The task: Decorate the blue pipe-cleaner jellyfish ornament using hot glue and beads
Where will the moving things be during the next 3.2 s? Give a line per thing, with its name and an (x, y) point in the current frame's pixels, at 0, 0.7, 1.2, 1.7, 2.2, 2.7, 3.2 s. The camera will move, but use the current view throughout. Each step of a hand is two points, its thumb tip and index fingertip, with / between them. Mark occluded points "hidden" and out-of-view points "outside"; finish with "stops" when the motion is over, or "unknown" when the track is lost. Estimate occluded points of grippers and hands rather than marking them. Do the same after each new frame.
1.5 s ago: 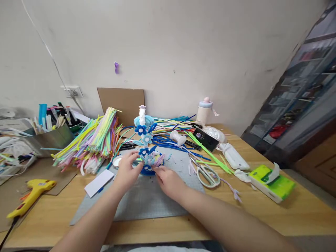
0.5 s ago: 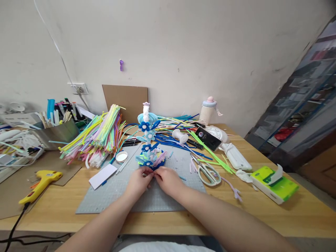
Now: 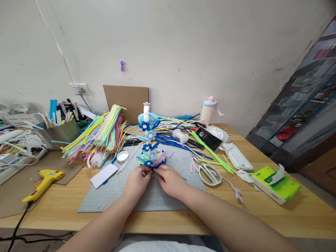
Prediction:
white and pale green scissors: (206, 170) (206, 170) (204, 170) (228, 162) (171, 214) (167, 206) (166, 206)
right hand: (159, 176)/(152, 172) (191, 170)/(190, 171) (204, 175)/(206, 172) (230, 165)/(232, 165) (173, 195)/(163, 222) (167, 189)/(159, 207) (165, 189)/(158, 207)

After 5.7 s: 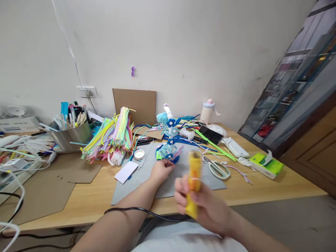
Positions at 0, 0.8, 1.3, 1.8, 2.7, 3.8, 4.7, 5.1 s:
yellow hot glue gun: (194, 182) (221, 182) (219, 183) (219, 183) (203, 176) (200, 178) stops
right hand: (193, 195)/(189, 191) (220, 179)/(218, 186) (218, 179)/(214, 183) (219, 179)/(213, 182) (203, 167)/(199, 173) (197, 169)/(193, 176) (196, 171)/(194, 182) (195, 170)/(195, 182)

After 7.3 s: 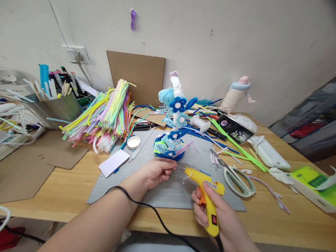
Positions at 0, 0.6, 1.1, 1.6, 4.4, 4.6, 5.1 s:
long translucent glue stick: hidden hidden hidden hidden hidden outside (272, 231)
right hand: (204, 183)/(198, 199) (204, 183)/(202, 201) (203, 183)/(201, 200) (204, 182)/(201, 201) (253, 236)/(265, 225) (250, 205)/(247, 201) (234, 195)/(231, 196)

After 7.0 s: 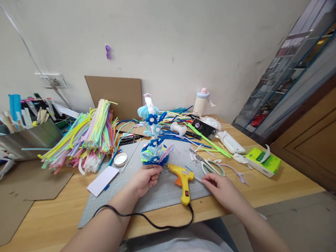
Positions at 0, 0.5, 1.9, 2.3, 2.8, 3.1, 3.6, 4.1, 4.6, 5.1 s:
yellow hot glue gun: (183, 179) (183, 181) (175, 181) (175, 181) (175, 181) (175, 181) (175, 181) (175, 181) (189, 181) (201, 188)
long translucent glue stick: (230, 197) (231, 196) (220, 196) (219, 195) (217, 192) (213, 191) (211, 187) (215, 189) (228, 192) (238, 202)
left hand: (163, 169)/(161, 168) (163, 169)/(161, 168) (162, 168)/(159, 169) (163, 169)/(161, 169) (161, 169)/(161, 169) (163, 170)/(160, 169) (162, 170)/(161, 170) (162, 169)/(160, 170) (159, 168)/(157, 170) (151, 169)/(149, 170)
right hand: (203, 180)/(202, 184) (205, 183)/(204, 185) (198, 184)/(197, 185) (197, 184)/(195, 186) (194, 179)/(191, 183) (191, 181)/(188, 181) (191, 177)/(189, 182) (178, 184)/(188, 196) (188, 187)/(198, 196) (203, 197)/(198, 194)

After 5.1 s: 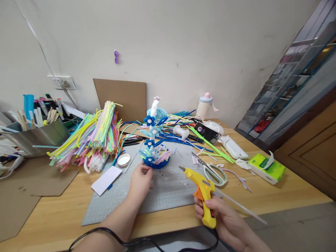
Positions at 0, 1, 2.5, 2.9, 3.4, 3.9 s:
yellow hot glue gun: (203, 191) (202, 179) (187, 163) (186, 164) (181, 165) (184, 165)
long translucent glue stick: (240, 206) (253, 207) (222, 187) (221, 187) (218, 186) (222, 193)
left hand: (154, 170)/(152, 171) (158, 167)/(159, 168) (169, 168)/(169, 168) (167, 168)/(166, 170) (158, 170)/(160, 170) (156, 165)/(156, 165)
right hand: (205, 200)/(200, 196) (196, 185)/(192, 177) (186, 161)/(182, 161) (184, 163)/(180, 162) (180, 163)/(174, 163) (181, 164)/(178, 161)

